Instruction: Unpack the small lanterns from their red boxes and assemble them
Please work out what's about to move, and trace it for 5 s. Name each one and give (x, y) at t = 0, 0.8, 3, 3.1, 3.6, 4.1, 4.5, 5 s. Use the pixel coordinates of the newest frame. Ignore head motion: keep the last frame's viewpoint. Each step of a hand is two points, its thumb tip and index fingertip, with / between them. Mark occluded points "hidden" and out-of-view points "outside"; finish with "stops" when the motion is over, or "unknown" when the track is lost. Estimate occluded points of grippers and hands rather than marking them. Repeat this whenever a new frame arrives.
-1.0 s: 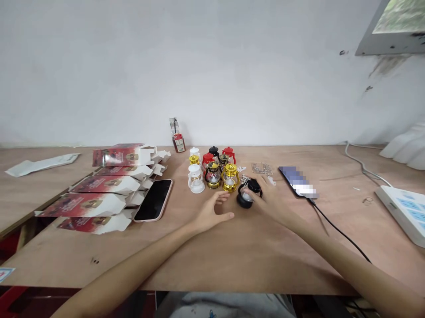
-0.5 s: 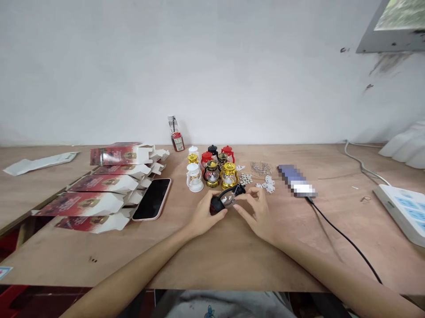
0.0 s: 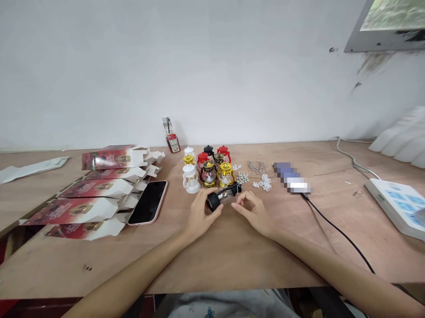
black mini lantern: (223, 196) (212, 195) (211, 204) (211, 204) (211, 204) (209, 200) (221, 194) (221, 199)
left hand: (220, 205)/(218, 192) (204, 190)/(203, 188) unknown
right hand: (234, 203)/(239, 207) (243, 190)/(245, 195) unknown

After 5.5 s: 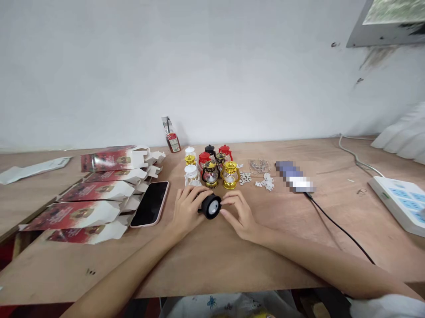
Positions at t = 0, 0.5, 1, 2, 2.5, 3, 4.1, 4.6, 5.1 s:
left hand: (208, 203)/(213, 194) (212, 208)/(214, 200) (207, 213)/(214, 203) (205, 209)/(212, 202) (209, 209)/(214, 203) stops
right hand: (224, 208)/(221, 203) (219, 214)/(217, 214) (223, 212)/(219, 213) (221, 209)/(218, 212) (221, 208)/(217, 210) (221, 207)/(216, 207) (223, 205)/(223, 207) (252, 174)/(250, 180) unknown

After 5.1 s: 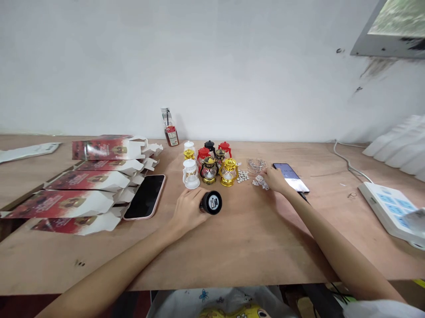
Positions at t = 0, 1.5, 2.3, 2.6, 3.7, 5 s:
black mini lantern: (210, 202) (211, 203) (212, 205) (212, 205) (214, 205) (203, 194)
small silver button batteries: (213, 202) (216, 204) (216, 206) (217, 207) (217, 207) (222, 214)
left hand: (207, 207)/(210, 199) (203, 207)/(212, 196) (209, 206)/(214, 199) (208, 207)/(213, 200) (207, 209)/(214, 200) (205, 194)/(210, 192)

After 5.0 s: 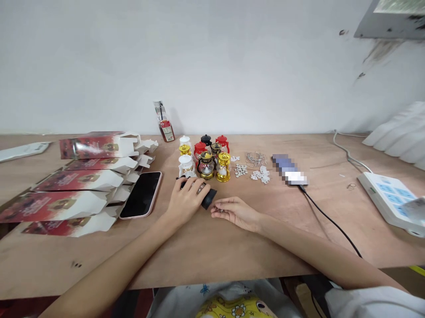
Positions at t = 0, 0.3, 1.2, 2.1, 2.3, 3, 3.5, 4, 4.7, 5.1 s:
black mini lantern: (199, 191) (185, 187) stops
gold mini lantern: (223, 167) (223, 167) (223, 167) (238, 185) (224, 195) (217, 194) (218, 196) stops
left hand: (202, 190)/(207, 187) (189, 187)/(198, 183) (200, 202)/(214, 198) (233, 189)/(239, 180) (222, 204)/(223, 187) (215, 203)/(219, 186) (216, 204)/(219, 187) stops
right hand: (214, 205)/(213, 208) (230, 186)/(230, 185) unknown

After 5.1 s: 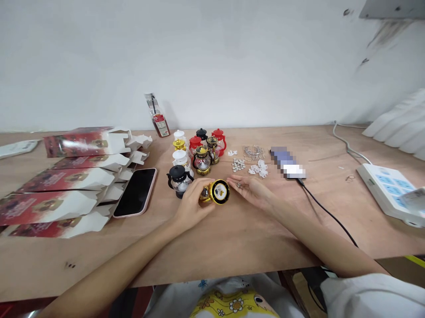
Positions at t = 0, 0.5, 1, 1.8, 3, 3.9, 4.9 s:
small silver button batteries: (240, 185) (236, 181) (232, 176) (222, 195) stops
right hand: (236, 184)/(233, 175) (232, 180)/(233, 176) (232, 175)/(233, 172) (221, 194)/(224, 195) (232, 180)/(236, 187) (228, 179)/(229, 176) (227, 191)/(221, 193)

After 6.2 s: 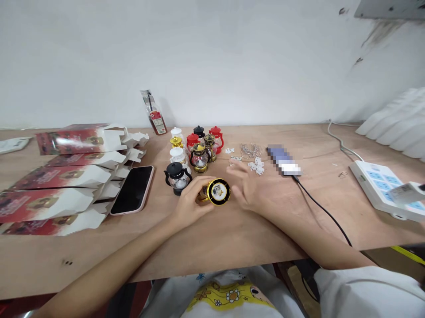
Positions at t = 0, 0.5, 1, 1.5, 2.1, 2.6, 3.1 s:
gold mini lantern: (215, 192) (229, 182) (224, 174) stops
small silver button batteries: (217, 190) (230, 181) (226, 173) hidden hidden hidden hidden
white battery cover: hidden hidden (234, 162) (228, 172) stops
left hand: (215, 199)/(216, 183) (228, 190)/(229, 173) (224, 181)/(225, 168) stops
right hand: (232, 184)/(225, 170) (255, 165)/(250, 163) (238, 163)/(236, 160) (232, 176)/(230, 177) (231, 178)/(230, 181) (232, 178)/(229, 182) (234, 178)/(227, 177)

